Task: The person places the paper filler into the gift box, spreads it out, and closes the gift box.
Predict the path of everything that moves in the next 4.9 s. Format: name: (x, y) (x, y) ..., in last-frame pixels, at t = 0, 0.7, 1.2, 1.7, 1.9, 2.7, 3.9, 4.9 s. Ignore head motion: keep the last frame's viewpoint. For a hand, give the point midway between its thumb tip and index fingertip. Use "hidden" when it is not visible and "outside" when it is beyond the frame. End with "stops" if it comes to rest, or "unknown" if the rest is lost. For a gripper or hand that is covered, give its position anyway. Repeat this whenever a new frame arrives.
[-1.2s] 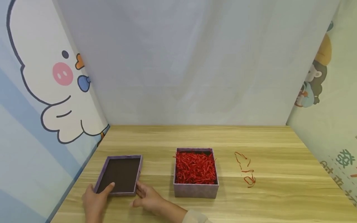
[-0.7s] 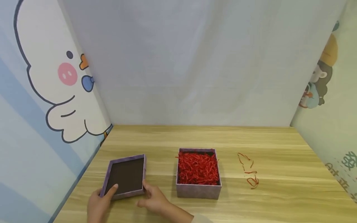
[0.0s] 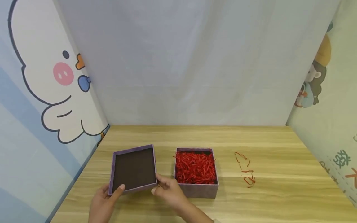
purple gift box lid with bow: (134, 169) (150, 163) (168, 158) (181, 155) (184, 156) (196, 154) (199, 155) (201, 164)
left hand: (117, 179) (133, 173) (149, 168) (162, 166) (165, 165) (176, 161) (180, 162) (180, 165)
right hand: (153, 177) (168, 171) (185, 164) (196, 161) (199, 161) (213, 157) (218, 155) (212, 162)

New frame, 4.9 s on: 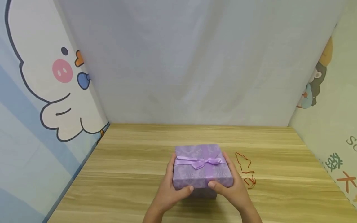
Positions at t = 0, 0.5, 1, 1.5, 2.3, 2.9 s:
right hand: (213, 163) (211, 166) (206, 165) (203, 163) (202, 168) (203, 168)

